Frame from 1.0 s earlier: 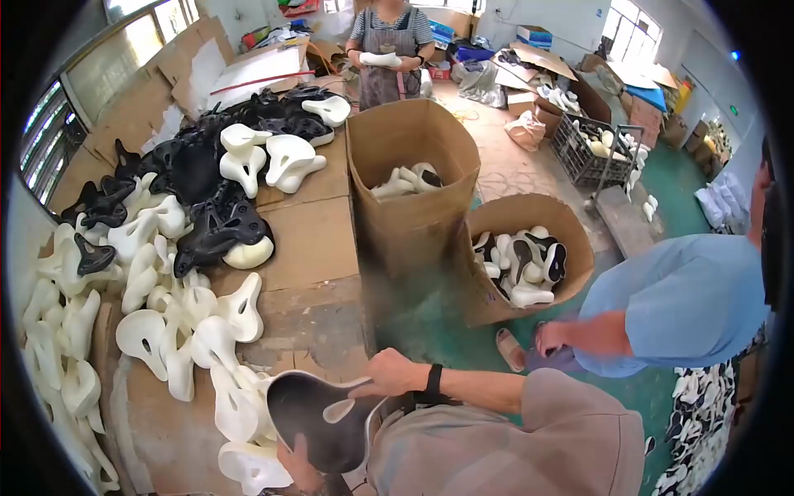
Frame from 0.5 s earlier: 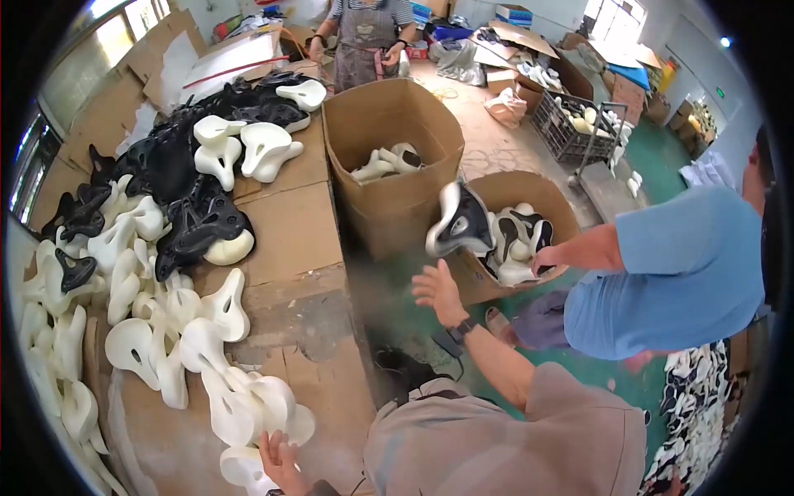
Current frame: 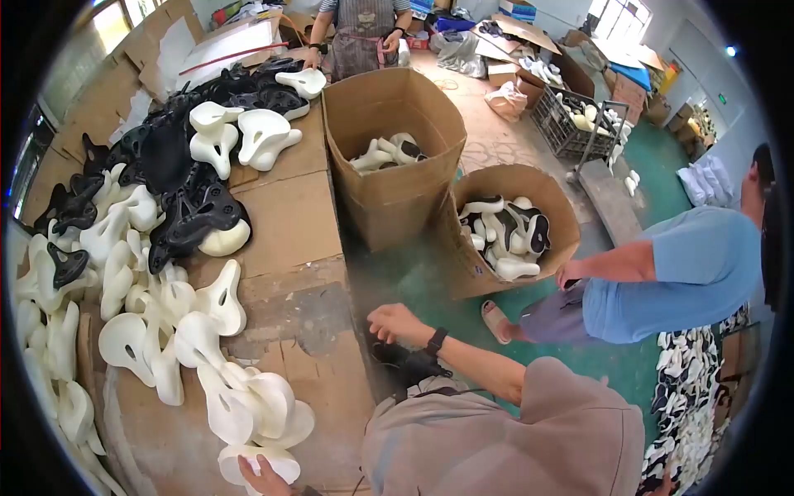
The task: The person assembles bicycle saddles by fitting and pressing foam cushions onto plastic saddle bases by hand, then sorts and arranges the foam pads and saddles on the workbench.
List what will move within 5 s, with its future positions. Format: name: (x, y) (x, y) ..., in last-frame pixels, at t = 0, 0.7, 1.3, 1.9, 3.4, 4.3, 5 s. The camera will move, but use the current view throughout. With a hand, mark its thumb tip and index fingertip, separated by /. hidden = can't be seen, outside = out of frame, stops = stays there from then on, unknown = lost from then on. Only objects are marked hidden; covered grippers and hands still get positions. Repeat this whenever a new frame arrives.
white foam saddle pad: hidden outside outside outside (288, 316) (294, 328) (299, 337)
white foam saddle pad: (258, 466) (234, 462) (224, 469) (224, 469) (316, 448) (277, 301) (279, 303)
white foam saddle pad: (270, 399) (270, 399) (270, 399) (270, 399) (270, 399) (277, 451) (278, 460)
white foam saddle pad: (296, 425) (296, 425) (296, 425) (296, 425) (296, 425) (296, 425) (264, 400)
left hand: (263, 453)/(242, 456) (263, 450)/(243, 463) outside outside (296, 462)/(300, 466) (265, 459)/(267, 458) (266, 470)/(260, 463)
right hand: (375, 313)/(372, 319) (360, 341)/(361, 343) (353, 349)/(357, 347) (344, 358)/(351, 356) (320, 339)/(337, 336) (311, 322)/(318, 325) (289, 392)/(295, 389)

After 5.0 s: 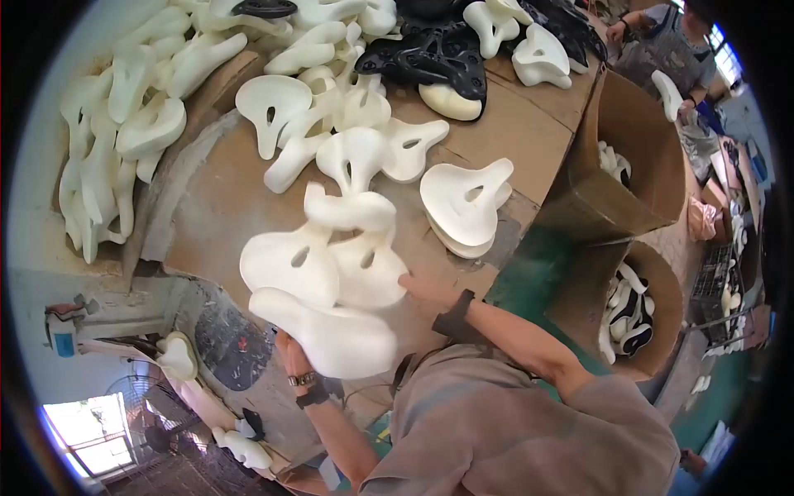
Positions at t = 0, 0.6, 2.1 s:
white foam saddle pad: (328, 332) (413, 238) (383, 282)
white foam saddle pad: (368, 265) (517, 251) (463, 163)
white foam saddle pad: (351, 210) (420, 129) (514, 105)
white foam saddle pad: (292, 263) (388, 192) hidden
left hand: (300, 327)/(301, 316) (390, 249)/(386, 244) (376, 334)/(372, 324)
right hand: (402, 280)/(407, 281) (545, 288)/(548, 280) (531, 130)/(534, 155)

